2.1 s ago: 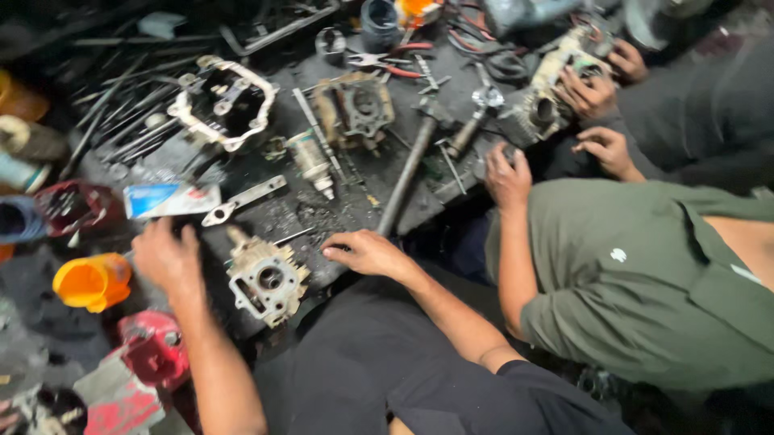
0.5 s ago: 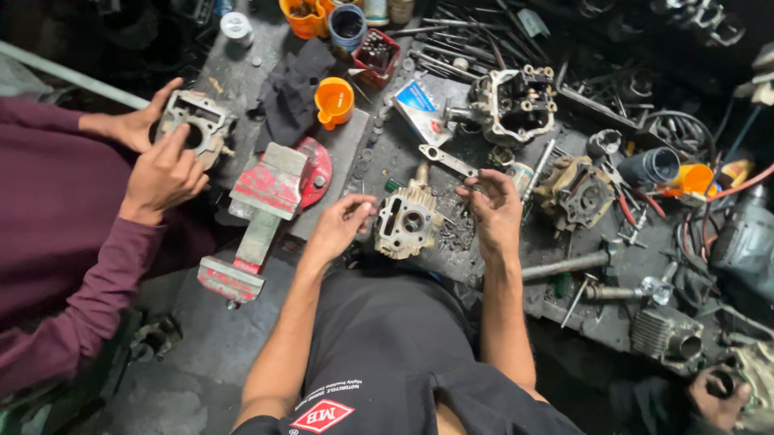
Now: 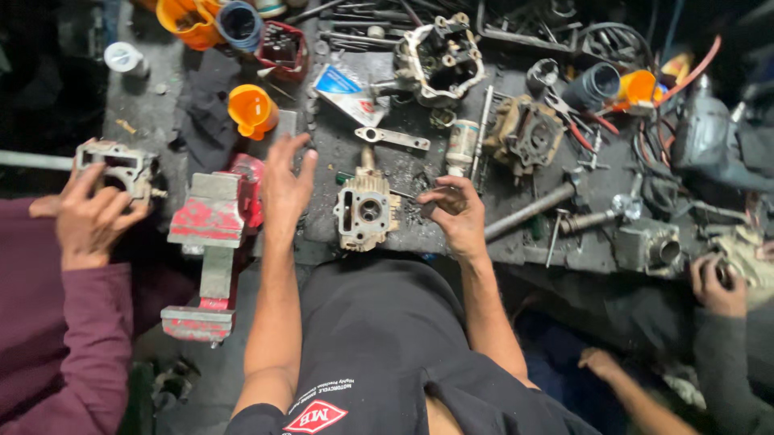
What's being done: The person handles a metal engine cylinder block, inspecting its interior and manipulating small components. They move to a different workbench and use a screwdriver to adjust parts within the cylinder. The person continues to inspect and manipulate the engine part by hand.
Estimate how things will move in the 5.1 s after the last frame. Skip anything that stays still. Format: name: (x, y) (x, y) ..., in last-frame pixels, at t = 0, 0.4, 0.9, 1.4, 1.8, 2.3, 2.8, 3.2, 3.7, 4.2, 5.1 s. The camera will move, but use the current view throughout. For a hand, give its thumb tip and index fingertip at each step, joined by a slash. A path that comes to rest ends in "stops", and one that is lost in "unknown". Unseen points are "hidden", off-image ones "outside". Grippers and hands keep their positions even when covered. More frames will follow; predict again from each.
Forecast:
finned metal cylinder head with intake pipe: (365, 210) (365, 210) (364, 212) (362, 213) (367, 212) (369, 214) (368, 211) (367, 211) (368, 226) (346, 226) (320, 245)
green-handled screwdriver: (343, 179) (343, 179) (343, 179) (343, 179) (343, 179) (343, 179) (343, 179) (343, 179) (343, 179) (356, 176) (355, 91)
left hand: (311, 156)/(304, 138) (322, 184)/(320, 173) (335, 217)/(332, 203) (332, 218)/(328, 203) (339, 206)/(336, 192) (344, 198)/(342, 183) (343, 155)/(345, 146) (362, 136)/(375, 141) (310, 175)/(329, 159) (261, 245)/(247, 222) (276, 303)/(268, 286)
right hand: (425, 208)/(439, 182) (416, 208)/(416, 192) (381, 191)/(386, 187) (391, 214)/(395, 205) (409, 235)/(399, 232) (412, 243)/(403, 238) (406, 257)/(406, 246) (369, 275)/(362, 267) (391, 241)/(380, 247) (379, 193)/(383, 185) (328, 103)/(322, 110)

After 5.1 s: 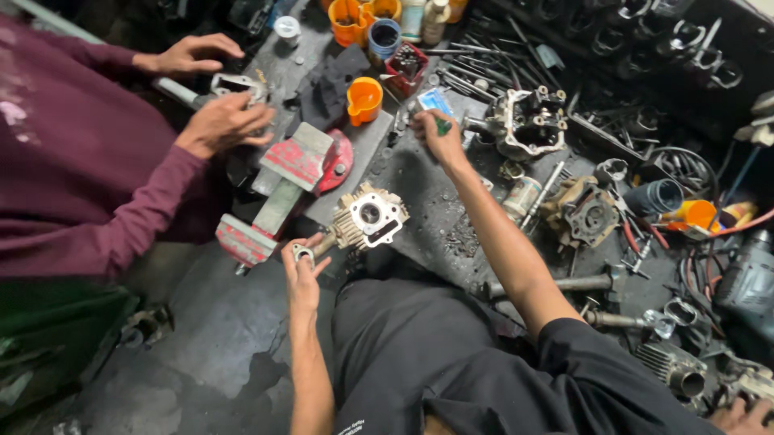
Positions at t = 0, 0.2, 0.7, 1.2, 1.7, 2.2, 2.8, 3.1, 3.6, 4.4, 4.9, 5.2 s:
finned metal cylinder head with intake pipe: (369, 219) (365, 222) (366, 224) (363, 223) (360, 220) (382, 197) (396, 186) (399, 188) (394, 189) (405, 193) (424, 198) (445, 207)
green-handled screwdriver: (439, 124) (434, 112) (427, 101) (431, 110) (429, 118) (397, 131) stops
dark cloth rag: (329, 87) (329, 87) (329, 87) (329, 87) (329, 87) (329, 87) (328, 3) outside (461, 63) stops
thin metal pick tool: hidden hidden hidden hidden hidden hidden (331, 81) (331, 81) (363, 88) (433, 105) (505, 118) (545, 143)
left hand: (304, 257)/(305, 240) (308, 266)/(310, 252) (331, 257)/(326, 245) (340, 254)/(335, 237) (344, 244)/(338, 220) (370, 215)/(364, 207) (380, 205)/(373, 189) (382, 205)/(371, 191) (382, 203)/(374, 185) (397, 230)/(370, 195) (398, 176)/(408, 173) (436, 175)/(462, 167)
right hand: (423, 114)/(415, 118) (422, 109)/(414, 119) (416, 99)/(411, 111) (418, 109)/(415, 127) (414, 118)/(414, 135) (392, 114)/(406, 96) outside outside (333, 96)/(331, 87) (454, 101)/(453, 94) (520, 124)/(530, 108) (561, 136)/(573, 125)

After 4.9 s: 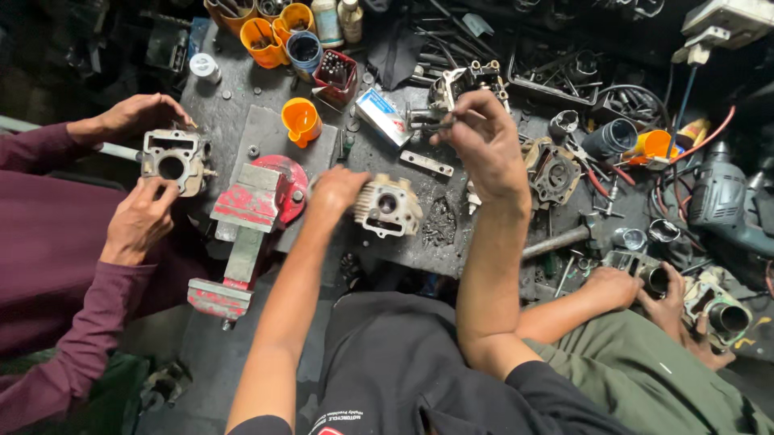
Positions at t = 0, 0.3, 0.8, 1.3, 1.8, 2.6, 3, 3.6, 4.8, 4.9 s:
finned metal cylinder head with intake pipe: (388, 205) (409, 214) (393, 191) (385, 201) (380, 205) (378, 208) (386, 216) (388, 211) stops
thin metal pick tool: (435, 126) (483, 137) (445, 181) (420, 208) (399, 200) (392, 202) hidden hidden (391, 212) (392, 212)
left hand: (359, 187)/(368, 180) (394, 180)/(417, 165) (417, 246)/(378, 194) (374, 255)/(370, 246) (379, 247)/(373, 248) (380, 246)/(376, 243) (374, 240)/(368, 245) (375, 239)/(362, 233) stops
right hand: (452, 127)/(458, 108) (497, 125)/(506, 111) (445, 193)/(453, 185) (430, 211)/(438, 205) (405, 205)/(413, 202) (400, 221)/(401, 203) (395, 232)/(397, 213) (395, 232)/(396, 218) (393, 220)/(396, 210) (393, 220)/(396, 210)

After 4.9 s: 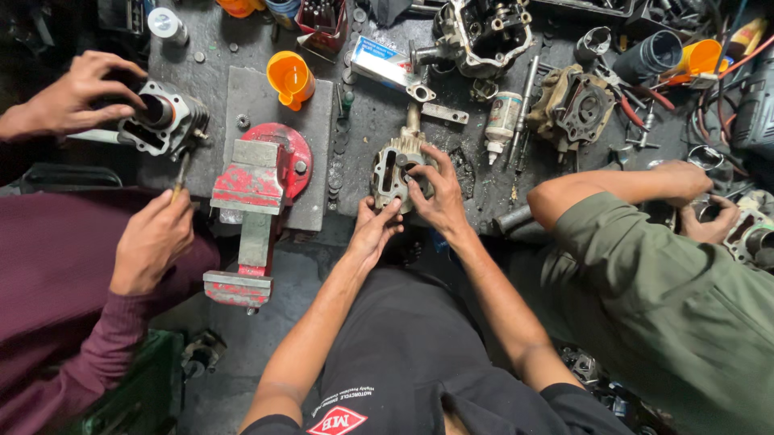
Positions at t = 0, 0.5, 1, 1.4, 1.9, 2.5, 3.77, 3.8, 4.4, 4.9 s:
finned metal cylinder head with intake pipe: (402, 172) (401, 173) (402, 175) (401, 173) (400, 174) (400, 176) (405, 184) (408, 181) (422, 188) (419, 202)
thin metal pick tool: (409, 175) (407, 174) hidden hidden hidden hidden hidden hidden (483, 181) hidden
left hand: (397, 203)/(380, 200) (397, 202)/(379, 200) (396, 201)/(378, 198) (397, 201)/(381, 196) (397, 202)/(379, 199) (398, 202)/(383, 200) (395, 115)/(390, 112) (402, 106)/(395, 103) (366, 119)/(376, 116) (378, 236)/(384, 237)
right hand: (411, 185)/(413, 173) (411, 183)/(413, 173) (411, 186)/(412, 176) (411, 185)/(412, 172) (411, 185)/(412, 173) (410, 185)/(413, 173) (428, 168)/(436, 153) (439, 166)/(444, 153) (500, 194)/(497, 194) (435, 180)/(442, 174)

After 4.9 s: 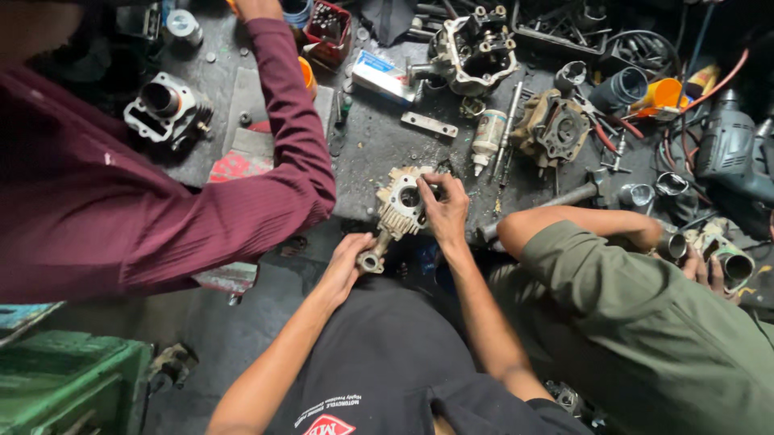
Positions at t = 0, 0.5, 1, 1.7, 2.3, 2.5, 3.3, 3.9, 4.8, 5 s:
left hand: (364, 236)/(370, 239) (380, 220)/(382, 221) (380, 223)/(380, 224) (380, 221)/(385, 223) (381, 220)/(385, 223) (381, 221)/(385, 223) (382, 223)/(384, 223) (380, 228)/(382, 222) (384, 222)/(384, 224) (384, 221)/(384, 223)
right hand: (421, 182)/(428, 177) (411, 194)/(418, 190) (406, 212)/(410, 197) (406, 207)/(412, 197) (406, 206)/(412, 195) (406, 204)/(413, 196) (407, 206)/(412, 196) (407, 204)/(411, 194) (422, 181)/(438, 175) (413, 192)/(426, 184)

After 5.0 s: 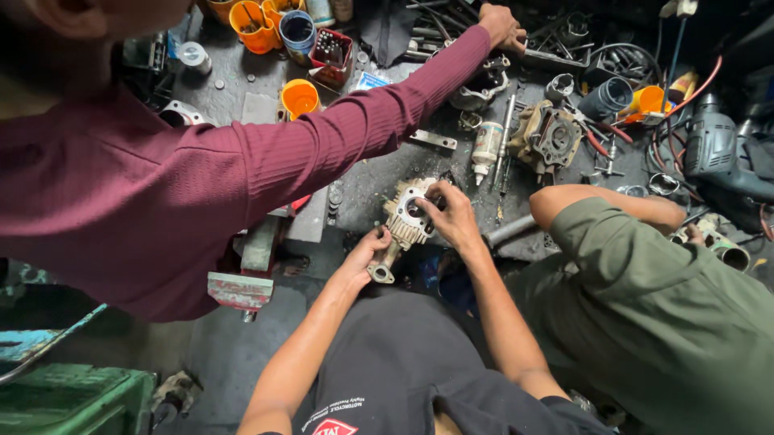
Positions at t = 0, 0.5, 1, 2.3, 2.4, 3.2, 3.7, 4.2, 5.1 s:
right hand: (419, 201)/(431, 192) (417, 208)/(430, 202) (426, 211)/(426, 198) (414, 214)/(422, 203) (414, 214)/(422, 203) (414, 213)/(422, 206) (414, 212)/(420, 205) (442, 172)/(449, 163) (454, 177)/(455, 161)

